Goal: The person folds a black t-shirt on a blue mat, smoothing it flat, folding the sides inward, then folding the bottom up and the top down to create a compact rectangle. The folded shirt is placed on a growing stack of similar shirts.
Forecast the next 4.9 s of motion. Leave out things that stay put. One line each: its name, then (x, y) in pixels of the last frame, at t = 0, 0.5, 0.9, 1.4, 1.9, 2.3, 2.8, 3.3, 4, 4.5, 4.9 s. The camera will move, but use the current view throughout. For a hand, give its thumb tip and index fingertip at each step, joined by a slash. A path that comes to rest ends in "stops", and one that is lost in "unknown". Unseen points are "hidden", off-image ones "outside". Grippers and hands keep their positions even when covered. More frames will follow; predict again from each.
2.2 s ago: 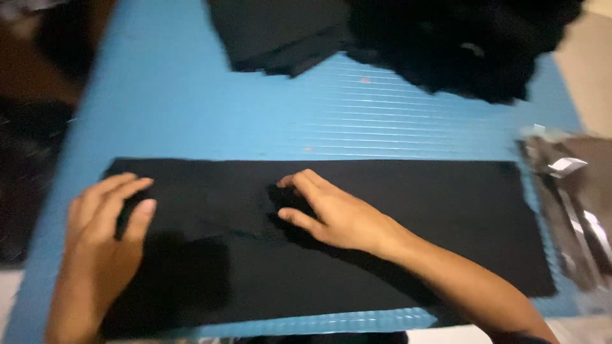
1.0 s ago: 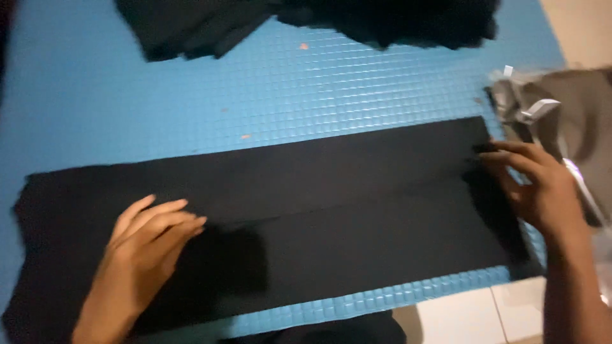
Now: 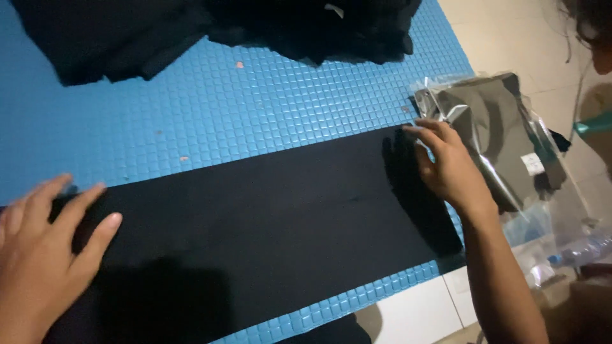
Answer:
black t-shirt with white neck label: (215, 250) (200, 215) (224, 214) (225, 218) (192, 222) (225, 213) (205, 223) (144, 235) (127, 237) (127, 233) (158, 230)
left hand: (118, 224)/(102, 191) (110, 182)/(77, 146) (143, 230)/(120, 186) (91, 233)/(43, 197) (232, 173)/(238, 147) (444, 130)/(408, 94) (370, 111)/(378, 70) (216, 159)/(236, 138) (174, 176)/(186, 144) (251, 190)/(233, 150) (325, 138)/(309, 98)
right hand: (416, 150)/(404, 130) (367, 128)/(378, 97) (358, 184)/(366, 144) (371, 188)/(379, 145) (429, 215)/(440, 210) (422, 215)/(438, 212) (372, 238)/(395, 214) (246, 282)/(241, 269) (207, 312)/(196, 289) (306, 236)/(322, 222) (342, 217)/(351, 205)

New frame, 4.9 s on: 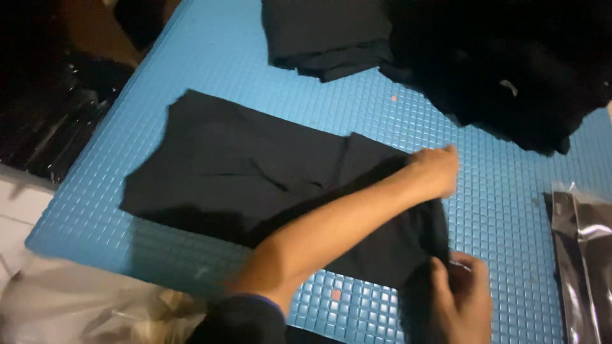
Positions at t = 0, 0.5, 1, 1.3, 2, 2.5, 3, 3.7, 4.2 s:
black t-shirt with white neck label: (287, 191) (293, 178) (259, 173) (254, 161) (268, 224) (273, 214) (271, 210) (270, 202) (274, 211)
left hand: (446, 188)/(446, 149) (315, 94)/(363, 76) (224, 107)/(240, 93) (227, 94)/(231, 70) (194, 184)/(191, 159) (195, 151)/(189, 133) (204, 143)/(196, 127) (199, 171)/(189, 151) (203, 158)/(190, 133)
right hand: (435, 264)/(448, 259) (278, 252)/(294, 232) (162, 215)/(167, 190) (266, 212)/(259, 189) (345, 214)/(344, 207) (324, 150)/(331, 138) (318, 156)/(329, 149) (325, 200)/(331, 189) (318, 160)/(330, 142)

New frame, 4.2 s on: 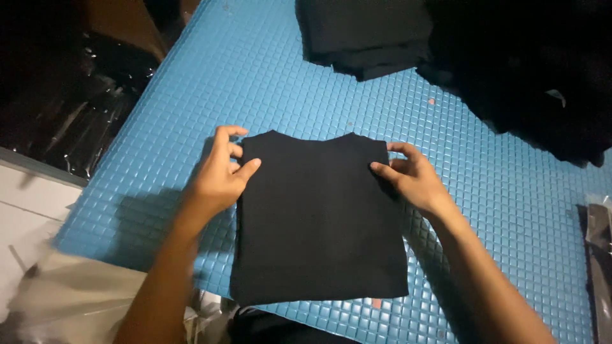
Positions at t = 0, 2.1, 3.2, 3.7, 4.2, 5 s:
black t-shirt with white neck label: (318, 218) (382, 120) (356, 214) (355, 212) (355, 209) (347, 220)
right hand: (372, 168)/(381, 148) (472, 179)/(447, 166) (441, 185)/(450, 181) (429, 174)/(448, 180) (431, 236)/(444, 237) (423, 214)/(432, 196)

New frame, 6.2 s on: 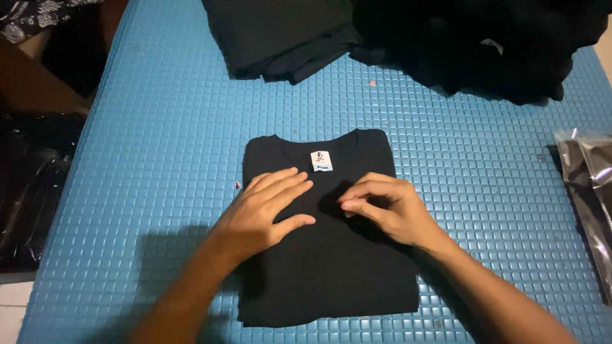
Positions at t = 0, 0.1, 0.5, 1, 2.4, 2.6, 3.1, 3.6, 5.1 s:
black t-shirt with white neck label: (327, 227) (327, 227) (327, 227) (327, 227) (327, 227) (306, 215) (300, 203) (303, 196) (336, 181)
left hand: (310, 223)/(311, 182) (310, 223)/(312, 184) (323, 238)/(319, 180) (327, 244)/(320, 182) (248, 242)/(238, 198) (239, 258)/(223, 210) (228, 261)/(214, 215) (224, 271)/(205, 224) (131, 285)/(99, 256)
right hand: (342, 206)/(340, 203) (346, 204)/(346, 203) (341, 204)/(334, 205) (382, 189)/(373, 181) (296, 242)/(286, 193) (262, 257)/(245, 203) (246, 260)/(229, 207) (247, 261)/(229, 211) (229, 236)/(253, 200)

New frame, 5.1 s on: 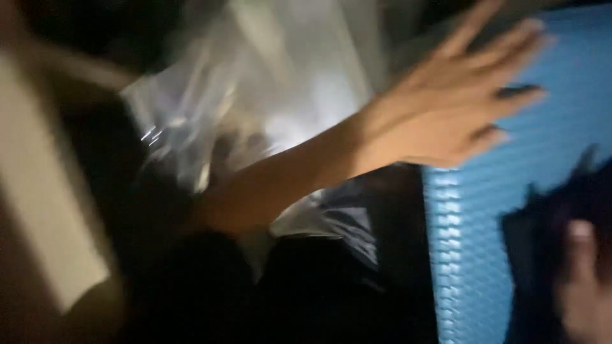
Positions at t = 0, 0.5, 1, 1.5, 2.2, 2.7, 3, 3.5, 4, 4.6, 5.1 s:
black t-shirt with white neck label: (569, 263) outside (599, 254) outside outside outside outside outside outside stops
left hand: (505, 144)/(547, 92) (598, 250)/outside outside outside (581, 251)/outside outside outside outside outside outside outside
right hand: (581, 228)/(588, 218) (587, 285)/outside outside (603, 276)/outside (567, 278)/outside outside outside outside outside outside outside

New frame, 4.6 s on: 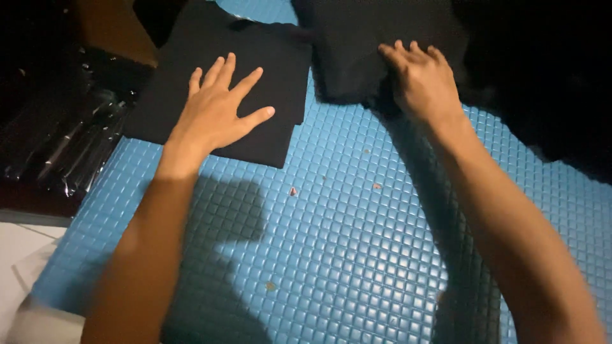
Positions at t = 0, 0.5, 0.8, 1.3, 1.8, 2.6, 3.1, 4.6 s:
folded black t-shirt with white neck label: (382, 33) (384, 50) (385, 48) (393, 31) (376, 31) (389, 6) (513, 44) (446, 276)
stack of folded black t-shirts: (381, 53) (385, 69) (395, 64) (411, 70) stops
left hand: (269, 109)/(259, 69) (316, 146)/(334, 82) (324, 97)/(353, 73) (320, 56)/(345, 44) (402, 112)/(386, 33) (323, 53)/(333, 6) unknown
right hand: (403, 75)/(384, 43) (399, 98)/(395, 73) (483, 87)/(477, 37) (467, 66)/(461, 45) (456, 48)/(457, 22) outside outside (514, 262)/(533, 236)

